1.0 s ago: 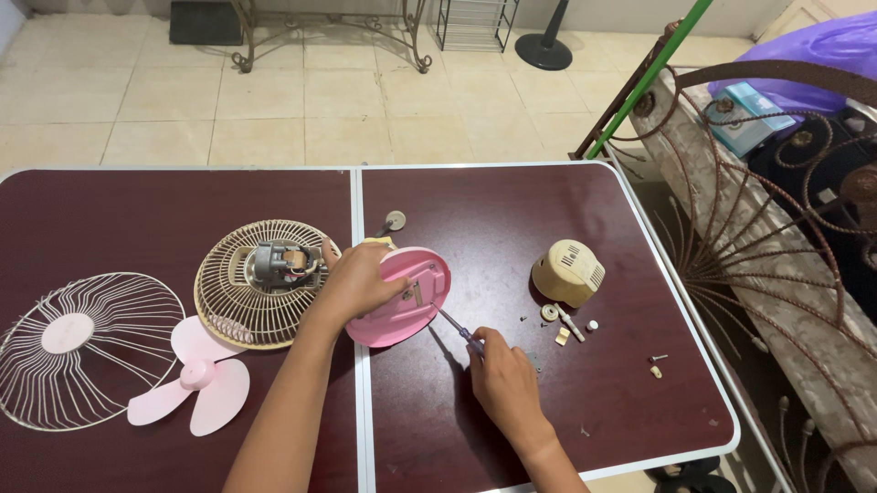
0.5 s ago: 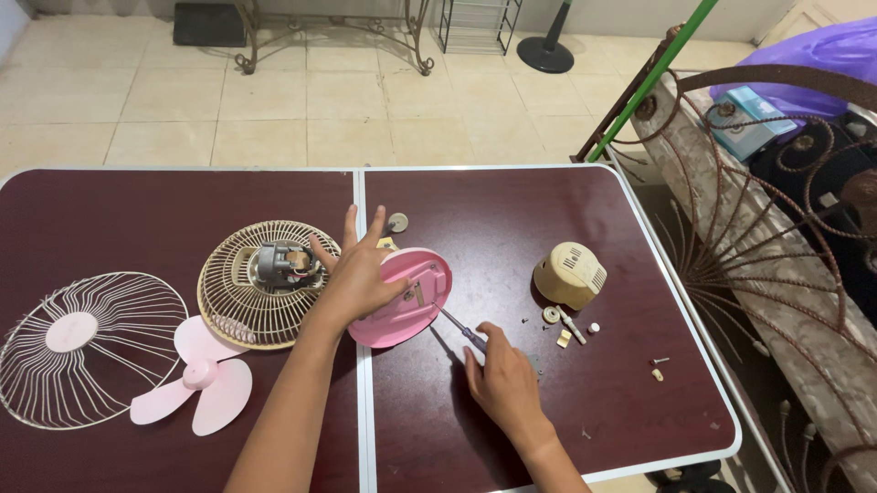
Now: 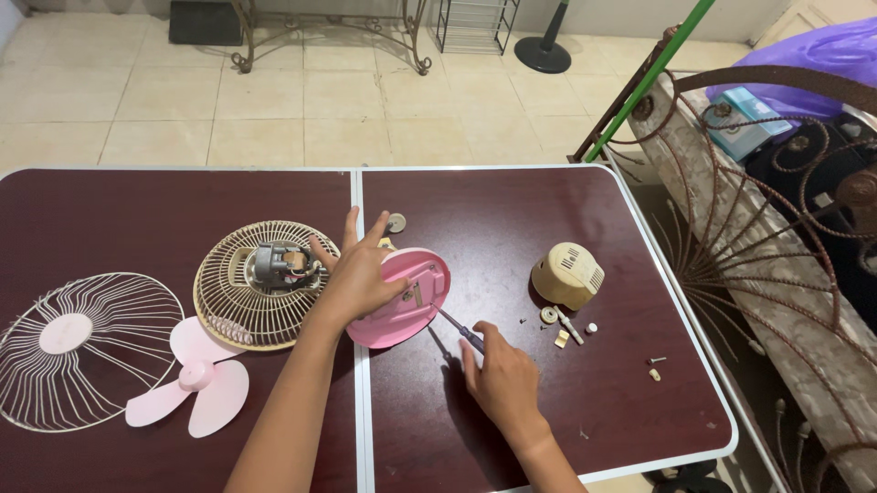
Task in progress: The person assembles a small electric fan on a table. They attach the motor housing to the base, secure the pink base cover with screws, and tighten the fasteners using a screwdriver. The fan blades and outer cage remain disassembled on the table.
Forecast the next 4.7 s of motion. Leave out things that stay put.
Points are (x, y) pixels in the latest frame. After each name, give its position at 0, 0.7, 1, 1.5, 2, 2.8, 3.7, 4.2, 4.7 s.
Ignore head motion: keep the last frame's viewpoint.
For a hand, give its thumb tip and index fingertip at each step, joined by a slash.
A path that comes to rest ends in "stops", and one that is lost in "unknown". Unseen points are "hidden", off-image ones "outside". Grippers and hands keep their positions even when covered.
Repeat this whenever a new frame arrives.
blue-handled screwdriver: (466, 333) (467, 332) (467, 333) (463, 327) (463, 327) (469, 324) (469, 323) (461, 315) (500, 301)
right hand: (465, 344)/(478, 333) (471, 344)/(482, 337) (467, 343)/(478, 335) (469, 332)/(479, 336) (470, 333)/(478, 341) (478, 332)/(481, 329) (474, 335)/(481, 326) (470, 335)/(463, 305) (497, 301)/(498, 292)

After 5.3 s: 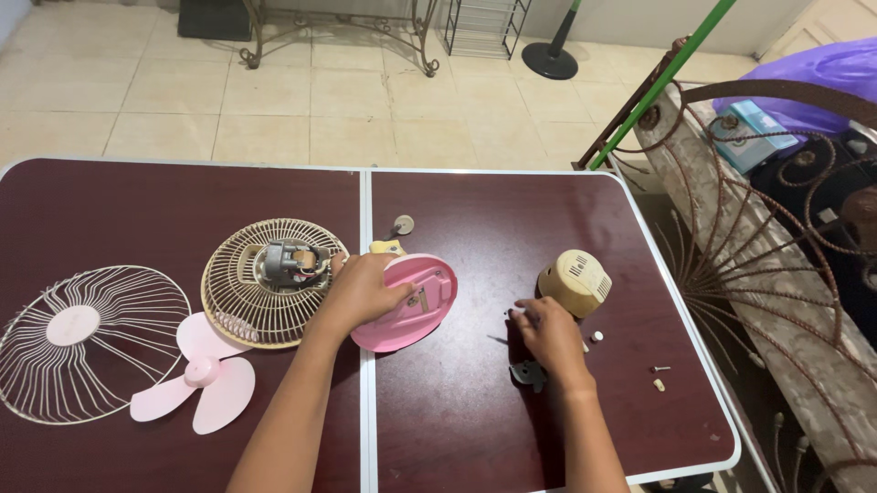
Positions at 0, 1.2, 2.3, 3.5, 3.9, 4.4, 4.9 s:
blue-handled screwdriver: (513, 314) (460, 323) (460, 324) hidden hidden hidden hidden
left hand: (418, 291)/(413, 275) (418, 293)/(414, 277) (418, 292)/(412, 278) (414, 306)/(394, 247) (391, 326)/(389, 292) (383, 332)/(393, 296) (384, 337)/(397, 299)
right hand: (514, 314)/(518, 306) (445, 319)/(441, 307) (443, 320)/(444, 311) (440, 309)/(459, 272) (440, 311)/(455, 274) (446, 305)/(460, 292) (456, 310)/(462, 288)

